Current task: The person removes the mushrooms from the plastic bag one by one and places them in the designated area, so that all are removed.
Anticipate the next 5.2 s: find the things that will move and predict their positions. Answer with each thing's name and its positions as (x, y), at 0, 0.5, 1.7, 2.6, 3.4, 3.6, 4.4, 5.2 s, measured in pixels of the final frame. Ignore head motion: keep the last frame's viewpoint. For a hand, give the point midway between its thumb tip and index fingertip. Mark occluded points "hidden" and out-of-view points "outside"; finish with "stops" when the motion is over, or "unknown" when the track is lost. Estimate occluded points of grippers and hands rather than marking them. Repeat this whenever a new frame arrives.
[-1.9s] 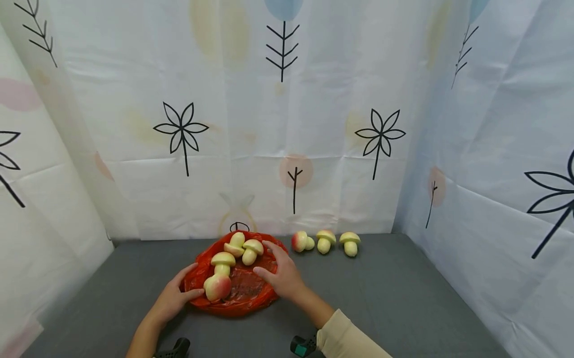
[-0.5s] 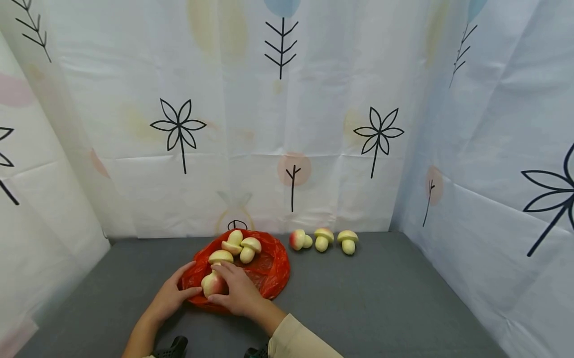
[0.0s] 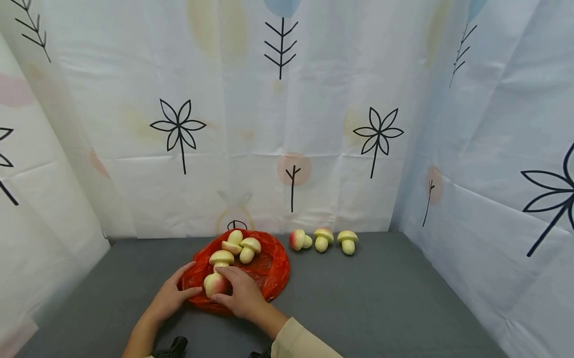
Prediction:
cream toy mushroom with pink cap: (216, 284) (225, 284) (256, 280) (285, 279) (319, 274) (328, 274) (356, 266) (371, 257)
right hand: (211, 284) (220, 282) (252, 279) (287, 273) (321, 269) (332, 268) (359, 258) (376, 250)

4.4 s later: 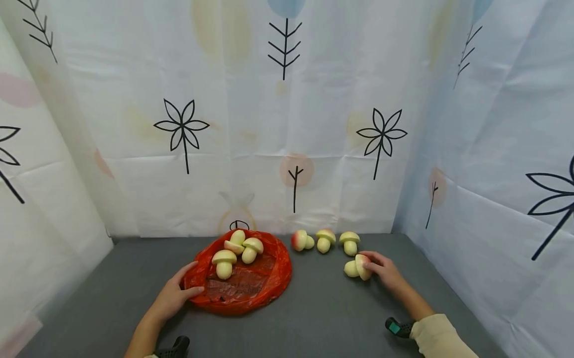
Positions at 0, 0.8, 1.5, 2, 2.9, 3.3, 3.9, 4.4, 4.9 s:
cream toy mushroom with pink cap: (359, 267) (373, 258) (373, 253) (374, 246) (370, 241) (366, 237) stops
right hand: (362, 260) (379, 252) (378, 248) (381, 244) (380, 243) (378, 243) (373, 242) (364, 244) (352, 248)

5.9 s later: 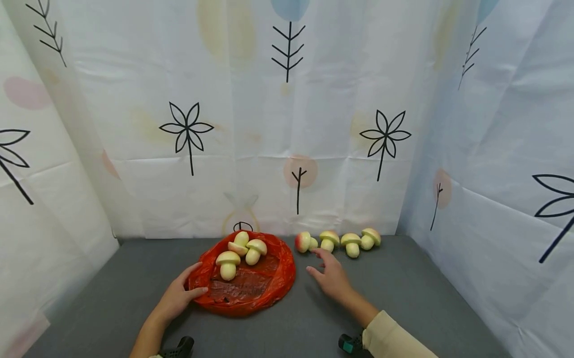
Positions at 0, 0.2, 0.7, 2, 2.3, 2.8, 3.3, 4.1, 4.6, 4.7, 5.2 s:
cream toy mushroom with pink cap: (255, 252) (255, 252) (255, 252) (255, 252) (255, 252) (251, 256) (252, 260) (259, 256) (273, 254) (277, 253) (299, 257)
right hand: (308, 261) (298, 259) (271, 251) (250, 255) (246, 254) (245, 257) (247, 259) (255, 255) (269, 253) (273, 253) (301, 250)

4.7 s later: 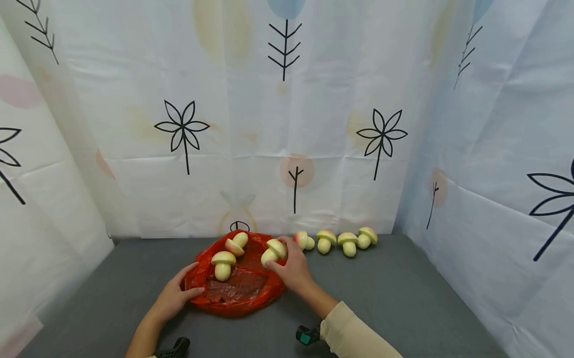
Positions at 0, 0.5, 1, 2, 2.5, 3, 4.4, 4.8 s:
cream toy mushroom with pink cap: (274, 253) (296, 256) (302, 270) (307, 265) (310, 261) stops
right hand: (270, 252) (297, 250) (301, 260) (308, 258) (312, 255) (312, 253) (304, 249) (292, 250)

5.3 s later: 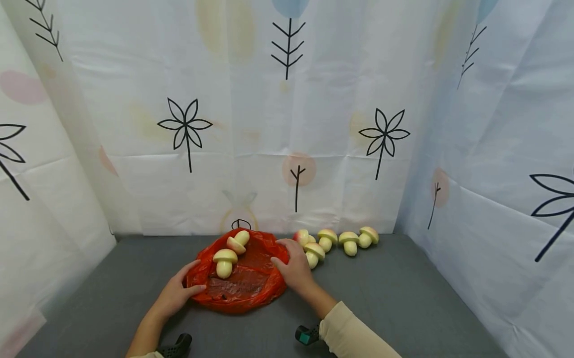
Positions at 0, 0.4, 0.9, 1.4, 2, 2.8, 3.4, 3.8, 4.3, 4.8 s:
cream toy mushroom with pink cap: (224, 263) (224, 263) (224, 263) (224, 263) (225, 265) (228, 267) (236, 268) (251, 263) (281, 250) (307, 246)
right hand: (272, 252) (249, 258) (228, 259) (216, 266) (219, 267) (223, 269) (231, 270) (246, 264) (276, 251) (305, 246)

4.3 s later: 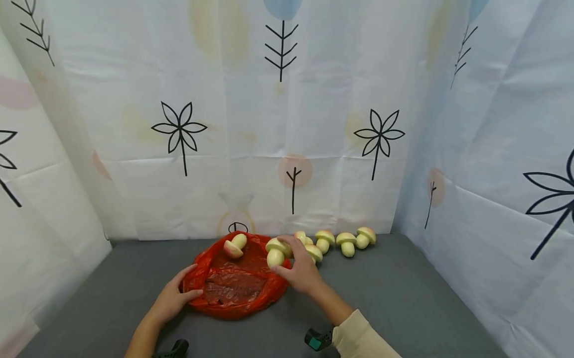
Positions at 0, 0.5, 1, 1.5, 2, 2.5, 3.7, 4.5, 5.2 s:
cream toy mushroom with pink cap: (277, 253) (304, 248) (326, 243) (337, 251) (337, 257) (338, 259) hidden (333, 257) (333, 257)
right hand: (272, 253) (301, 248) (323, 243) (333, 250) (334, 257) (334, 258) (317, 244) (275, 249) (252, 245)

